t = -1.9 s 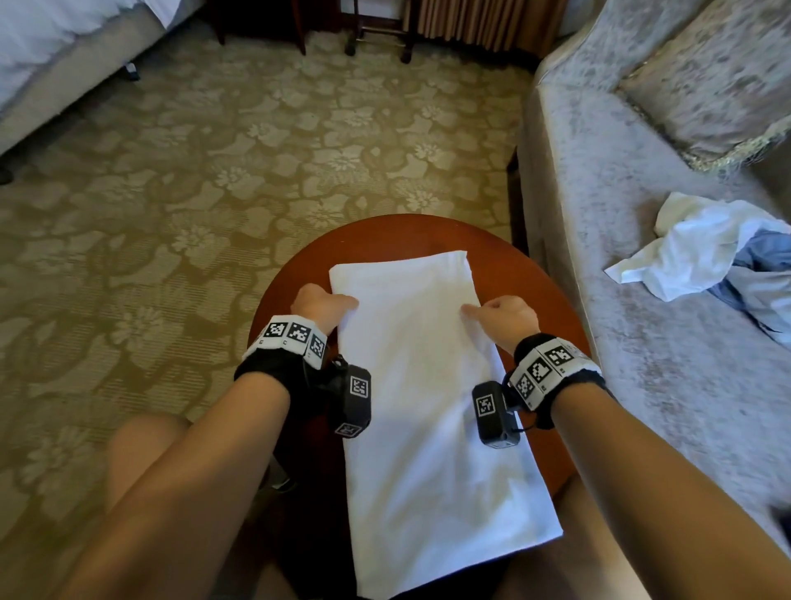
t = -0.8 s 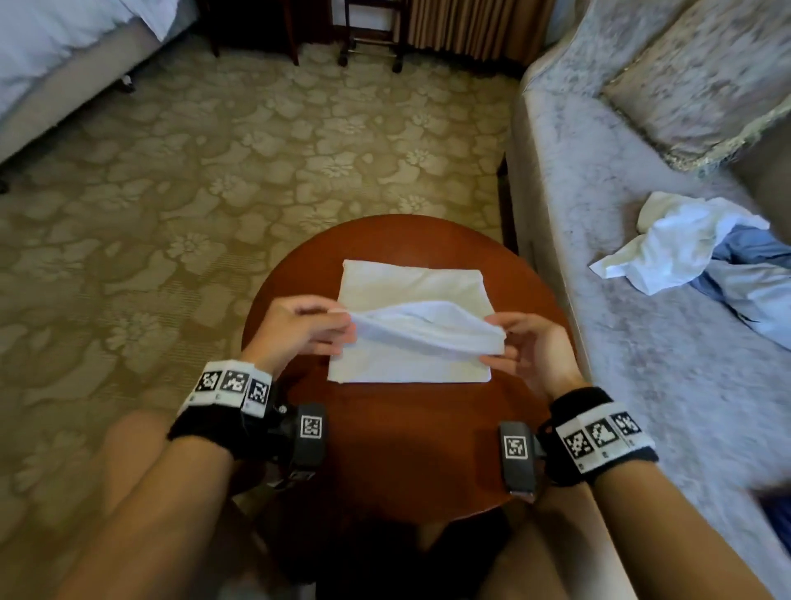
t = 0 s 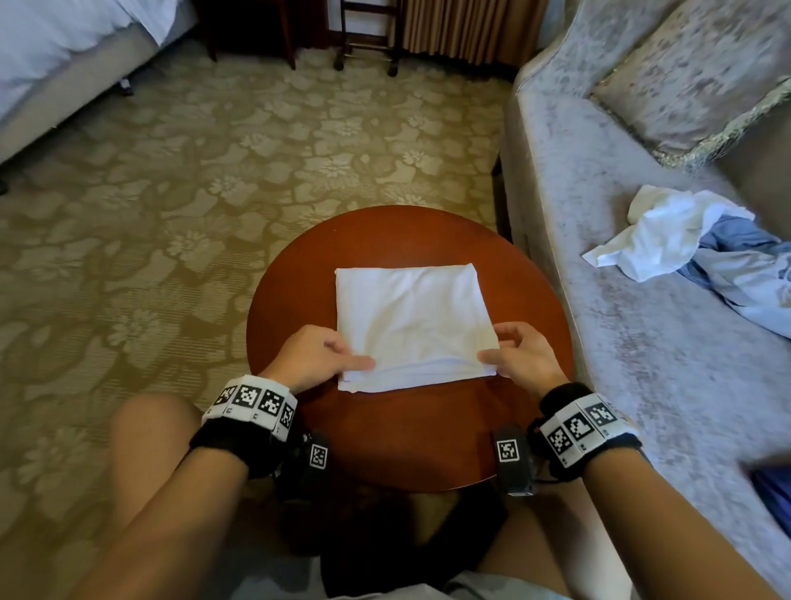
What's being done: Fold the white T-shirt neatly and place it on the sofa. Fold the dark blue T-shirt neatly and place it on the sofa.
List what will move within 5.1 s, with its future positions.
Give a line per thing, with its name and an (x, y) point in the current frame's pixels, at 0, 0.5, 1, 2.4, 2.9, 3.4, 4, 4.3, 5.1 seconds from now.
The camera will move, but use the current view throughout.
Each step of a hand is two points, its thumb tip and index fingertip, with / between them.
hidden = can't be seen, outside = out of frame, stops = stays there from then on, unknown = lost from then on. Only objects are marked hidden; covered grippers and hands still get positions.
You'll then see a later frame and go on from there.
white T-shirt: (414, 327) (415, 325) (416, 326) (415, 343) (564, 333) outside outside outside outside
left hand: (372, 359)/(345, 366) (358, 340)/(345, 341) (348, 356)/(330, 336) (357, 311)/(345, 336) (505, 265)/(471, 272) outside outside outside outside
right hand: (479, 352)/(491, 329) (479, 338)/(490, 335) (484, 339)/(503, 316) (482, 313)/(488, 329) (689, 333)/(670, 347) unknown

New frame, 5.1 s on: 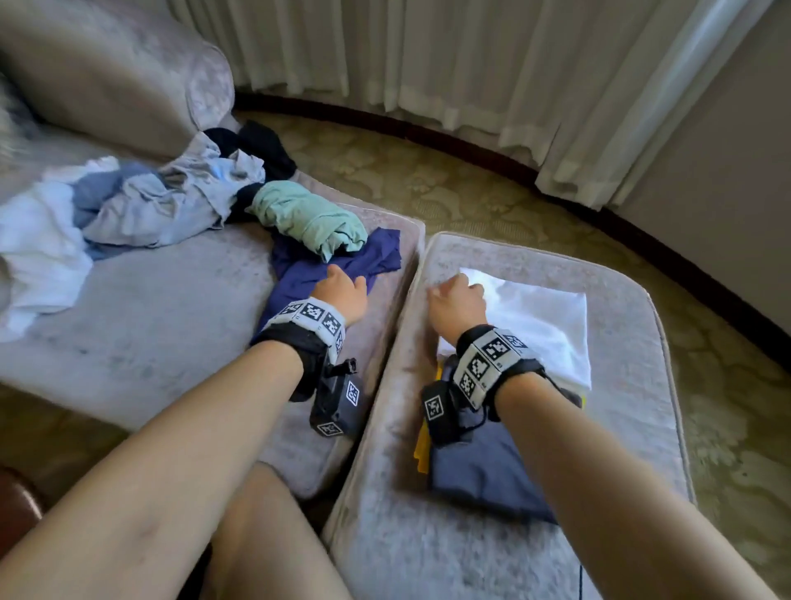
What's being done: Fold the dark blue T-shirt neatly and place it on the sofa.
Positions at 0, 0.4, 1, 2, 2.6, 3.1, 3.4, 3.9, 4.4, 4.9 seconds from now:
dark blue printed T-shirt: (315, 272) (315, 272) (200, 284) outside outside outside outside outside outside outside
left hand: (356, 278)/(335, 281) (262, 328)/(265, 323) (162, 284)/(173, 281) unknown
right hand: (435, 289)/(445, 289) (329, 327)/(324, 319) (182, 279)/(164, 250) unknown

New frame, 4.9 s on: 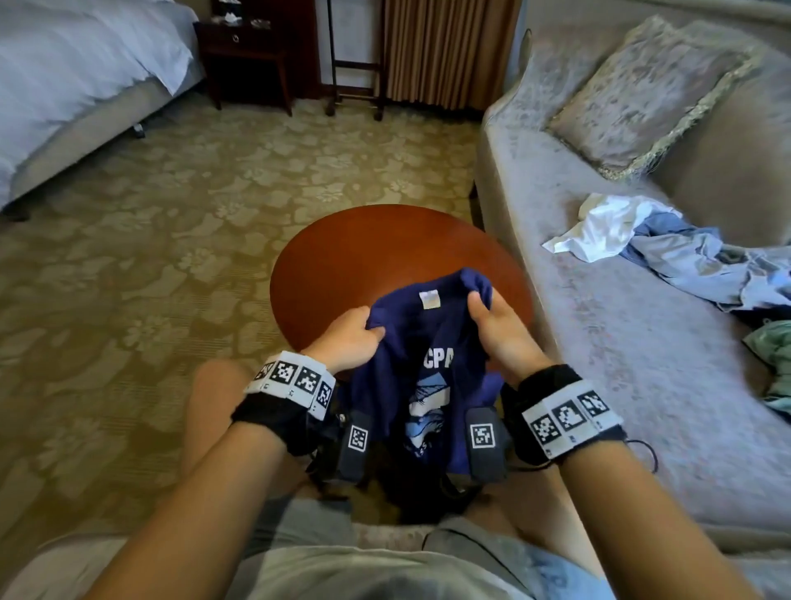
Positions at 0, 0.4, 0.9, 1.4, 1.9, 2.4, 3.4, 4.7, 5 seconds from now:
dark blue printed T-shirt: (423, 377) (419, 378) (408, 328) (413, 290) (411, 305) (384, 299) (404, 313) stops
left hand: (383, 328)/(380, 333) (362, 309)/(362, 308) (312, 210)/(309, 212) (372, 197)/(353, 163) (389, 275)/(368, 250) (363, 247)/(345, 228) (387, 297)/(364, 270) (315, 258)/(276, 254) (295, 255)/(293, 273)
right hand: (466, 292)/(456, 284) (487, 309)/(485, 309) (513, 248)/(515, 248) (452, 206)/(470, 172) (417, 281)/(441, 259) (391, 253)/(412, 236) (415, 302)/(441, 278) (353, 276)/(375, 249) (328, 287)/(363, 248)

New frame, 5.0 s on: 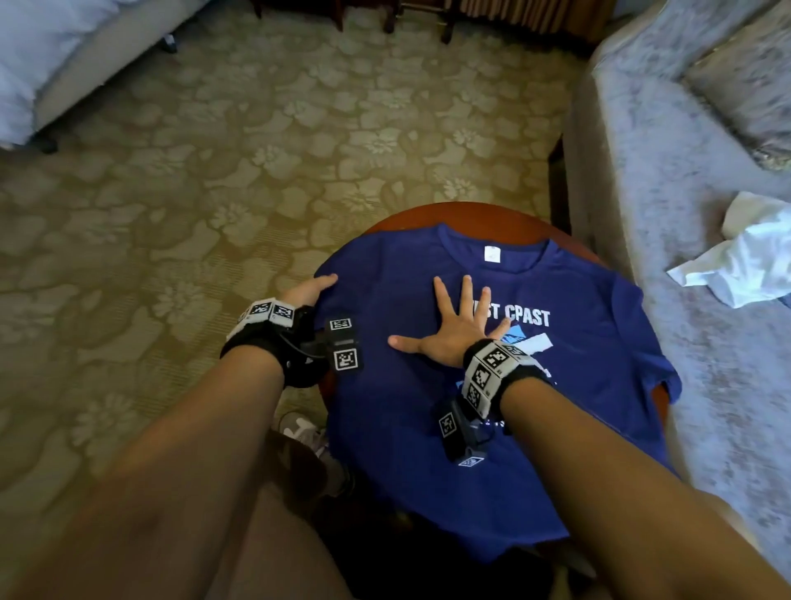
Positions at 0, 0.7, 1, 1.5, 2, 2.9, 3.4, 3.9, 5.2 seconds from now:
dark blue printed T-shirt: (476, 377) (491, 375) (506, 386) (499, 385) (517, 385) (489, 381) (483, 347) (483, 357) (482, 342)
left hand: (345, 277)/(340, 295) (391, 261)/(376, 234) (553, 309)/(521, 253) (580, 354)/(557, 301) (569, 324)/(563, 280) (498, 357)/(476, 294) (496, 270)/(475, 222) (494, 266)/(472, 220) (417, 177)/(411, 175)
right hand: (388, 344)/(436, 280) (422, 326)/(461, 268) (628, 322)/(636, 311) (649, 341)/(628, 346) (680, 289)/(705, 301) (494, 349)/(513, 306) (488, 265)/(508, 234) (488, 259)/(508, 228) (583, 192)/(580, 188)

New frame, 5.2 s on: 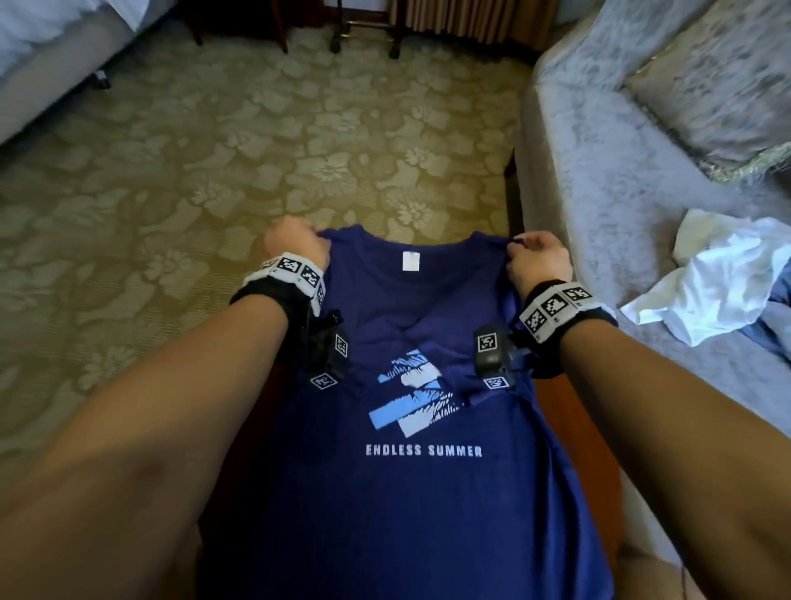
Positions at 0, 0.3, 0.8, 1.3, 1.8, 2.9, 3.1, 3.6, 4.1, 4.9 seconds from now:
dark blue printed T-shirt: (414, 427) (412, 407) (419, 509) (414, 513) (409, 500) (405, 421) (402, 429) (424, 448) (417, 458) (421, 438)
left hand: (325, 240)/(320, 236) (320, 189)/(323, 195) (322, 461)/(309, 459) (292, 473)/(283, 472) (407, 500)/(389, 422) (259, 422)/(225, 394) (252, 457)/(221, 438) (294, 482)/(305, 445) (323, 511)/(310, 515) (491, 564)/(492, 484)
right hand: (512, 244)/(509, 240) (569, 222)/(563, 217) (561, 440)/(550, 434) (539, 488)/(545, 485) (440, 480)/(462, 414) (397, 423)/(408, 375) (380, 461)/(388, 411) (391, 474)/(392, 438) (463, 482)/(466, 448) (578, 532)/(628, 544)

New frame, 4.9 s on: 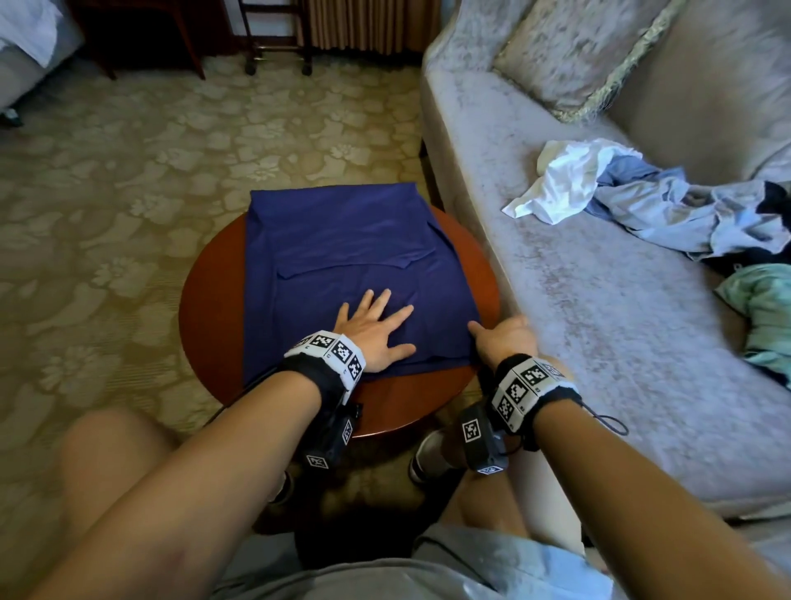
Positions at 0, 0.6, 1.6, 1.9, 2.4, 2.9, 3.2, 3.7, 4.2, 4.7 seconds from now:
dark blue printed T-shirt: (352, 282) (341, 286) (342, 295) (343, 295) (346, 317) (358, 327) (352, 326) stops
left hand: (413, 346)/(409, 304) (410, 357)/(409, 312) (261, 403)/(270, 371) (240, 367)/(255, 354) (266, 336)/(265, 353) (250, 279)/(260, 277) (262, 274)/(247, 291) (243, 273)/(233, 287) (248, 305)/(234, 306) (265, 300)/(203, 292)
right hand: (472, 321)/(509, 328) (452, 325)/(434, 308) (451, 368)/(428, 356) (441, 355)/(435, 345) (445, 332)/(440, 333) (444, 264)/(431, 254) (427, 262)/(443, 258) (432, 273)/(436, 272) (463, 281)/(460, 291) (428, 291)/(437, 291)

